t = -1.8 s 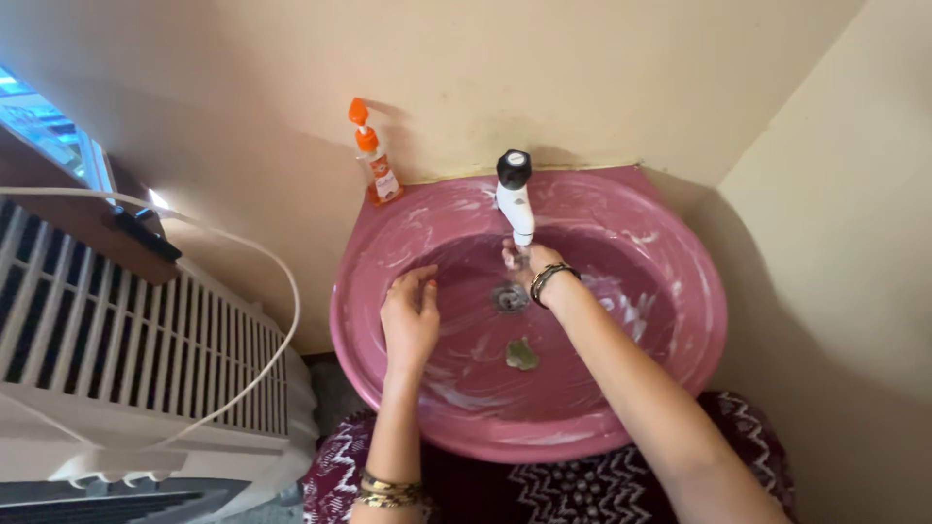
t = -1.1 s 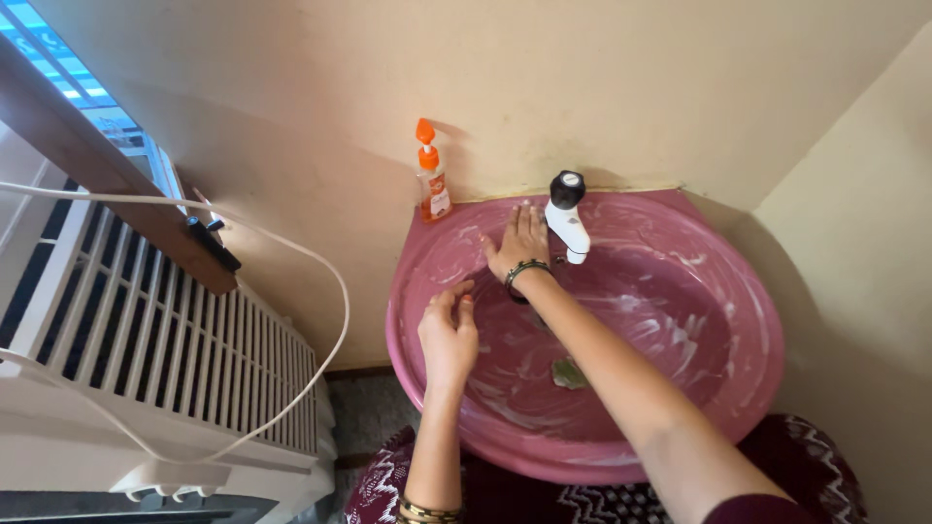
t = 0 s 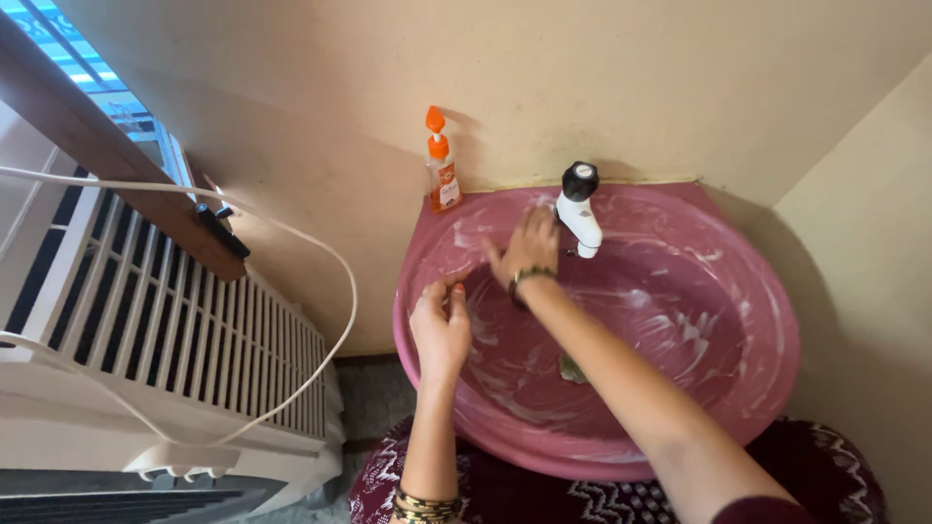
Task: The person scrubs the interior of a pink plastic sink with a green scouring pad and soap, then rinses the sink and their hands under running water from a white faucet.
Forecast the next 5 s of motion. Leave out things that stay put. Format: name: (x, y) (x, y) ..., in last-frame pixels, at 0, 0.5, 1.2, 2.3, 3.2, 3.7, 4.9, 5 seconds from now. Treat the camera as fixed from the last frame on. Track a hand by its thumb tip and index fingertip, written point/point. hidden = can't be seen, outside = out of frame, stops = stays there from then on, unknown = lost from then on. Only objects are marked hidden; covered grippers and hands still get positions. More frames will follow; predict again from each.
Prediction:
left hand: (455, 288)/(456, 276) (458, 287)/(457, 276) (476, 296)/(478, 284) (477, 292)/(481, 282) (480, 289)/(485, 277) (454, 283)/(455, 270) (388, 269)/(419, 260) (388, 271)/(416, 260)
right hand: (480, 244)/(522, 214) (474, 296)/(468, 285) (584, 259)/(576, 253) (608, 242)/(610, 246) (537, 231)/(527, 230) (485, 257)/(482, 245) (445, 280)/(435, 252) (446, 307)/(428, 286)

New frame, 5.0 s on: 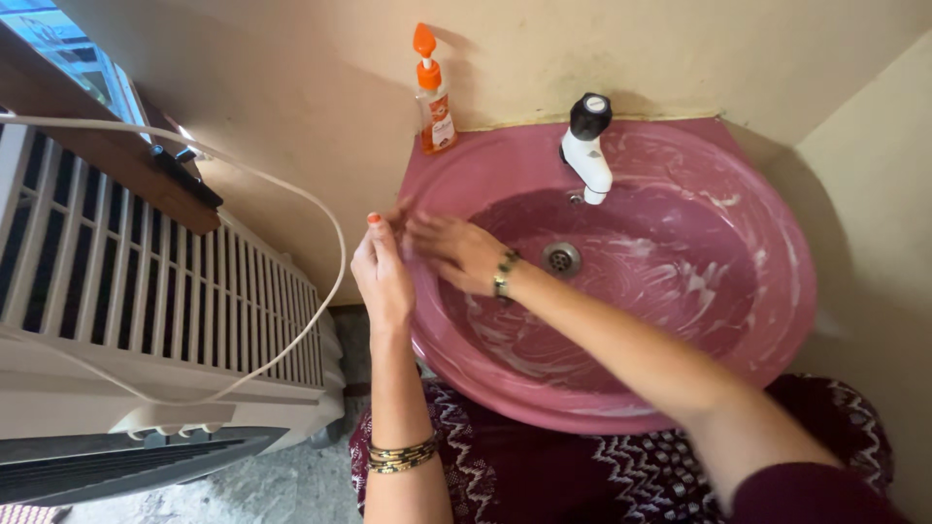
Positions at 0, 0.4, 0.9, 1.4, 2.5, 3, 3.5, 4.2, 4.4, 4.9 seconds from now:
left hand: (371, 219)/(403, 208) (365, 221)/(400, 207) (374, 216)/(403, 206) (383, 218)/(406, 209) (424, 220)/(441, 214) (409, 218)/(433, 210) (426, 223)/(448, 217) (487, 226)/(495, 222) (477, 221)/(488, 217) (481, 222)/(488, 215)
right hand: (437, 259)/(418, 237) (414, 265)/(412, 230) (420, 242)/(467, 245) (424, 273)/(445, 243) (603, 393)/(575, 307) (435, 264)/(424, 264) (649, 383)/(643, 379) (581, 238)/(580, 235) (554, 211)/(547, 211) (550, 224)/(546, 228)

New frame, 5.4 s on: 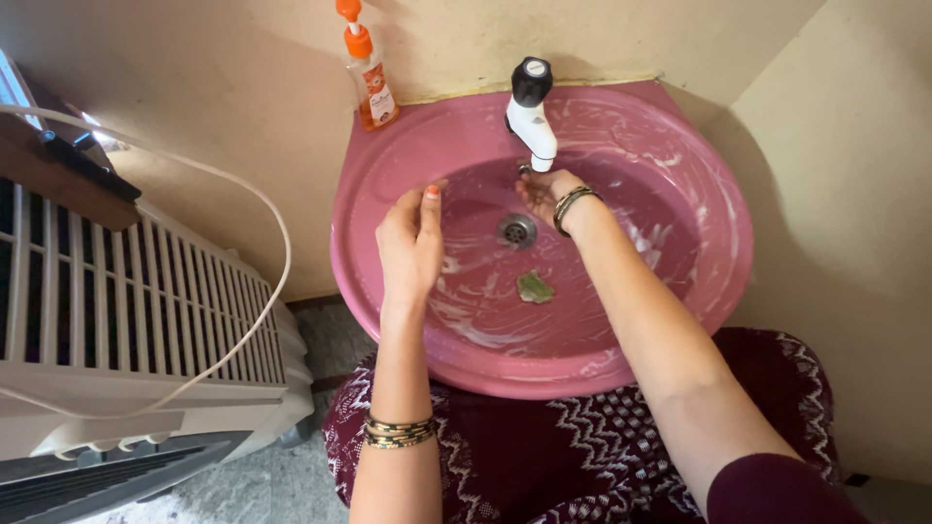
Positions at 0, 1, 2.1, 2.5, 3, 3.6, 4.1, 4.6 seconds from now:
left hand: (430, 187)/(437, 179) (398, 190)/(408, 185) (397, 191)/(406, 187) (403, 191)/(411, 185) (399, 188)/(407, 185) (377, 193)/(389, 187) (397, 197)/(406, 192) (397, 206)/(403, 203)
right hand: (533, 175)/(527, 175) (528, 170)/(521, 168) (518, 219)/(509, 218) (546, 160)/(536, 158) (510, 254)/(505, 250) (439, 331)/(475, 294) (466, 313)/(468, 283) (606, 340)/(575, 296)

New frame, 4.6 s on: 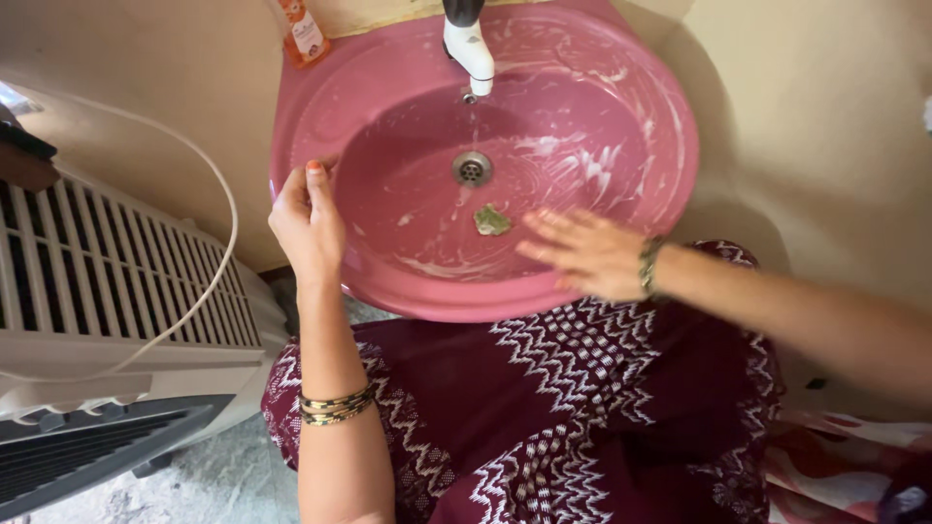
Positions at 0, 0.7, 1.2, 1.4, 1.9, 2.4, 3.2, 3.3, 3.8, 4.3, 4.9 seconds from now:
left hand: (314, 163)/(325, 160) (422, 154)/(420, 139) (456, 22)/outside (459, 30)/outside (461, 26)/outside (463, 24)/outside (457, 31)/outside (459, 31)/outside (452, 32)/outside (436, 133)/(430, 110) (402, 171)/(397, 152)
right hand: (558, 283)/(524, 242) (522, 129)/(518, 134) (464, 113)/(453, 112) (464, 119)/(451, 116) (466, 118)/(452, 115) (467, 114)/(453, 112) (478, 105)/(464, 112) (472, 101)/(460, 105) (468, 109)/(456, 110) (466, 125)/(460, 132) (481, 113)/(471, 113)

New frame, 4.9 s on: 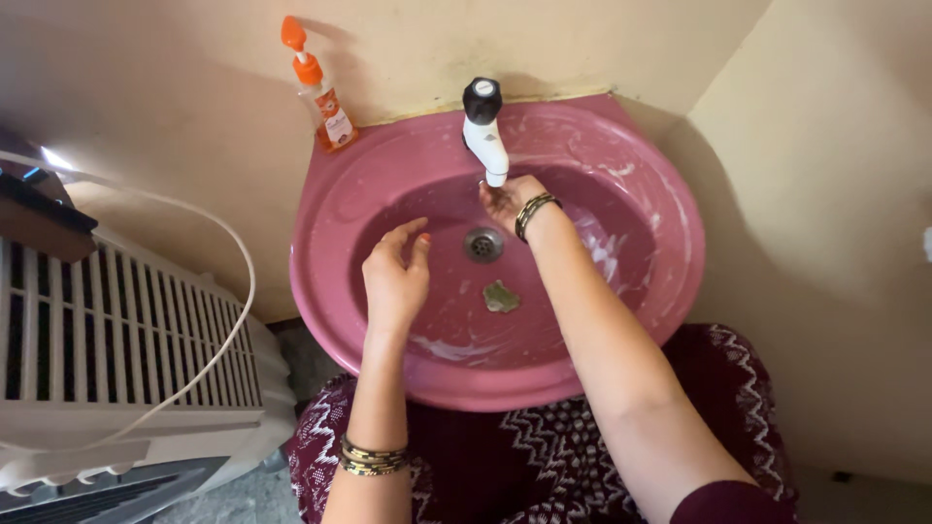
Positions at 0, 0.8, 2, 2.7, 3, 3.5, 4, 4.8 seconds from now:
left hand: (424, 239)/(421, 221) (436, 241)/(435, 224) (443, 239)/(442, 220) (429, 237)/(431, 220) (421, 236)/(423, 219) (412, 233)/(414, 217) (420, 233)/(421, 218) (423, 239)/(427, 224)
right hand: (497, 182)/(488, 182) (582, 243)/(592, 234) (543, 216)/(583, 152) (491, 195)/(478, 200) (490, 187)/(485, 186) (558, 248)/(553, 250) (487, 196)/(475, 201) (622, 234)/(627, 244)

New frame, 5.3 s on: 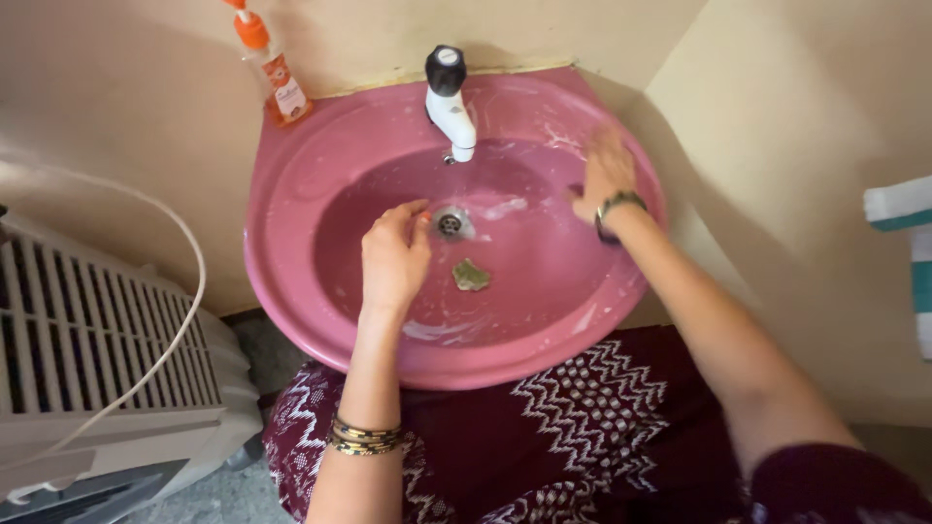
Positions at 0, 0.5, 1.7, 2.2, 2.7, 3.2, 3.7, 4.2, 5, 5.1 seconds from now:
right hand: (570, 193)/(603, 134) (557, 192)/(606, 140) (511, 172)/(504, 127) (491, 191)/(515, 122) (470, 179)/(460, 186) (477, 167)/(472, 174) (478, 110)/(471, 124) (534, 173)/(577, 126) (485, 190)/(481, 190) (478, 178)/(466, 185)

